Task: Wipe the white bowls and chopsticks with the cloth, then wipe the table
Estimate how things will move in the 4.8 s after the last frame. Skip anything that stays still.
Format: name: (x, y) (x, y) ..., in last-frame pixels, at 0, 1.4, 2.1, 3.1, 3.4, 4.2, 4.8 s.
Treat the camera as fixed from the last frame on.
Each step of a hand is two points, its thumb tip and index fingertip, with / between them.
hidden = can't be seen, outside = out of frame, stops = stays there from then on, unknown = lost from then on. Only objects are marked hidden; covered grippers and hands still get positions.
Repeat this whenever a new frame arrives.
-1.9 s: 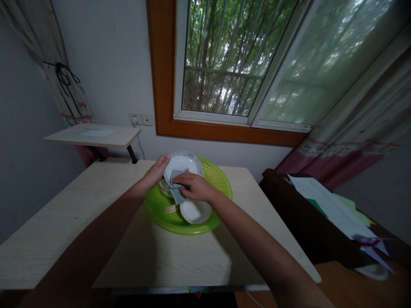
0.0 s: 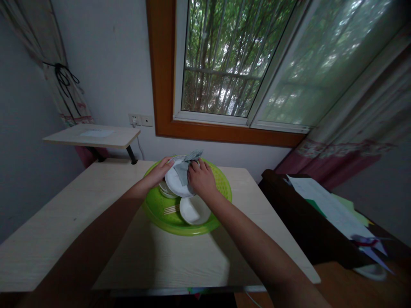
grey cloth: (187, 167) (184, 168) (169, 183) (167, 184) (176, 175) (181, 175) (166, 183)
left hand: (175, 162)/(176, 160) (175, 162)/(177, 160) (169, 157)/(171, 156) (174, 162)/(179, 162) (175, 164)/(179, 163) (168, 156)/(170, 154) (171, 159)/(173, 158)
right hand: (190, 173)/(188, 168) (184, 176)/(186, 165) (180, 186)/(178, 187) (176, 191)/(170, 180) (178, 185)/(173, 173) (186, 176)/(191, 178) (179, 191)/(171, 187)

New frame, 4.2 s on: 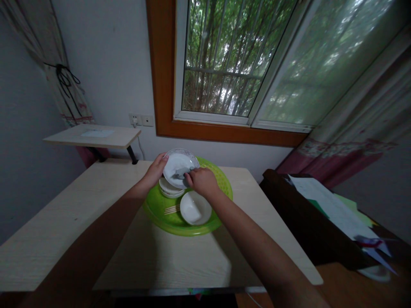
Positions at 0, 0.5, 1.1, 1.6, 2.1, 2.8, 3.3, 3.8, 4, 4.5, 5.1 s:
white plate with patterned rim: (180, 169) (184, 173) (182, 171) (180, 169) (179, 168) (182, 170) (186, 174) (188, 179) stops
grey cloth: (181, 175) (166, 183) (174, 172) (185, 165) (176, 179) (171, 182) (168, 179) (173, 173) stops
right hand: (186, 176)/(191, 178) (179, 191)/(171, 187) (177, 185)/(176, 174) (187, 174)/(190, 167) (183, 182)/(188, 184) (179, 195)/(173, 187) (173, 200)/(168, 185) (173, 193)/(173, 181) (173, 191)/(173, 177) (177, 183)/(176, 179) (177, 185)/(172, 175)

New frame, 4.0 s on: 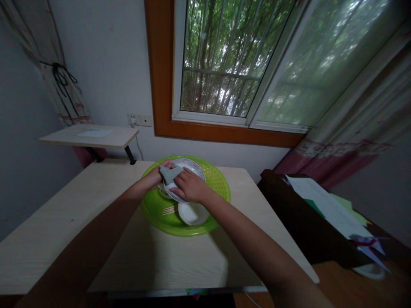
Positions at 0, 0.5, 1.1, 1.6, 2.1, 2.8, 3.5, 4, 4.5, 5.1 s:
white plate with patterned rim: (186, 180) (184, 180) (184, 181) (181, 175) (178, 169) (181, 176) (177, 169) (172, 162) (180, 166) (191, 159)
grey cloth: (170, 174) (166, 176) (168, 175) (183, 163) (179, 179) (170, 171) (191, 168) (189, 177) (191, 176) (200, 166)
left hand: (173, 162)/(176, 163) (171, 163)/(176, 161) (173, 164)/(176, 163) (170, 160)/(175, 158) (166, 156)/(169, 155) (170, 160)/(174, 164) (166, 158)/(168, 157) (158, 161)/(157, 153) (166, 165)/(166, 156) (169, 162)/(169, 163)
right hand: (171, 191)/(171, 178) (176, 184)/(174, 179) (175, 186)/(171, 176) (187, 172)/(189, 170) (181, 180)/(186, 185) (171, 194)/(164, 180) (186, 175)/(190, 173) (195, 175)/(194, 174) (191, 171)/(190, 175) (205, 162)/(203, 164)

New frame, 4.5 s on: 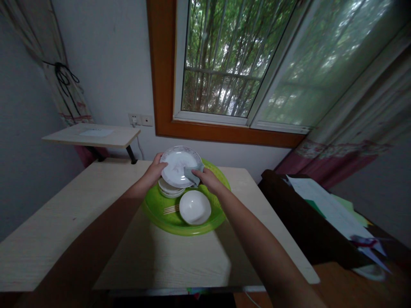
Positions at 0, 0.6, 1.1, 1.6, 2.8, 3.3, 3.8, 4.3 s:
white plate with patterned rim: (181, 166) (192, 159) (194, 160) (183, 164) (179, 175) (178, 175) stops
grey cloth: (192, 175) (201, 166) (205, 163) (190, 169) (180, 183) stops
left hand: (167, 165)/(167, 156) (170, 161)/(170, 162) (174, 162)/(176, 167) (168, 155)/(176, 158) (174, 170)/(177, 167) stops
right hand: (193, 171)/(191, 174) (206, 161)/(204, 164) (210, 163)/(207, 157) (199, 169)/(194, 159) (180, 186)/(180, 177) (180, 183)/(176, 176) (181, 181)/(179, 176) (184, 181)/(178, 175)

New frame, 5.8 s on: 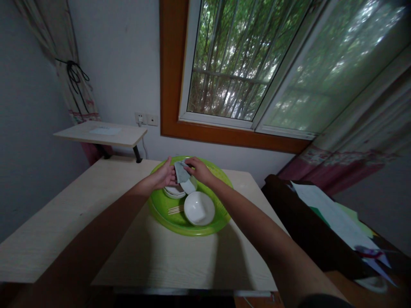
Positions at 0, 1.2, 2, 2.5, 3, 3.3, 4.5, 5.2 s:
white plate with patterned rim: (186, 178) (191, 171) (178, 171) (182, 177) (183, 175) (191, 180) (185, 181) (178, 182)
grey cloth: (182, 172) (184, 180) (191, 183) (181, 184) (203, 184) (207, 175) (200, 183) (181, 173)
left hand: (171, 157)/(184, 169) (184, 185)/(186, 174) (168, 171)/(166, 165) (175, 175)/(176, 170) (172, 175)/(173, 167) (179, 179)/(180, 170) (176, 183)/(175, 174) (172, 181)/(171, 173)
right hand: (185, 167)/(184, 165) (187, 178)/(181, 173) (196, 178)/(196, 175) (182, 188)/(178, 186) (205, 180)/(202, 176) (209, 169)/(204, 167) (204, 177)/(200, 172) (182, 177)/(176, 172)

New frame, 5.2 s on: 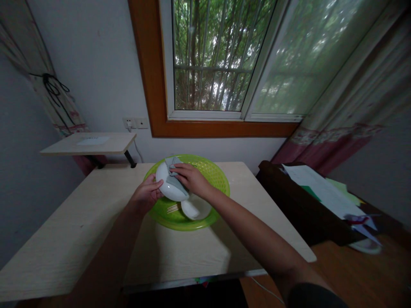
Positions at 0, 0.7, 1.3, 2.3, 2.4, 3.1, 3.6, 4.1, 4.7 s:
white plate with patterned rim: (172, 181) (167, 176) (164, 174) (171, 179) (172, 179) (178, 178) (180, 181) (172, 173) (165, 170)
grey cloth: (174, 172) (182, 182) (172, 176) (165, 180) (165, 180) (173, 171) (179, 168) (190, 173) (173, 187)
left hand: (165, 181)/(164, 173) (158, 177)/(159, 170) (154, 176)/(155, 168) (162, 180)/(162, 172) (163, 181)/(163, 172) (167, 185)/(168, 173) (171, 187)/(173, 179) (159, 179)/(159, 170) (155, 175)/(153, 166)
right hand: (176, 176)/(168, 171) (185, 176)/(180, 173) (179, 190)/(173, 189) (173, 190)/(163, 188) (173, 190)/(163, 187) (179, 180)/(168, 173) (183, 171)/(175, 162) (193, 167)/(189, 165) (177, 189)/(170, 188)

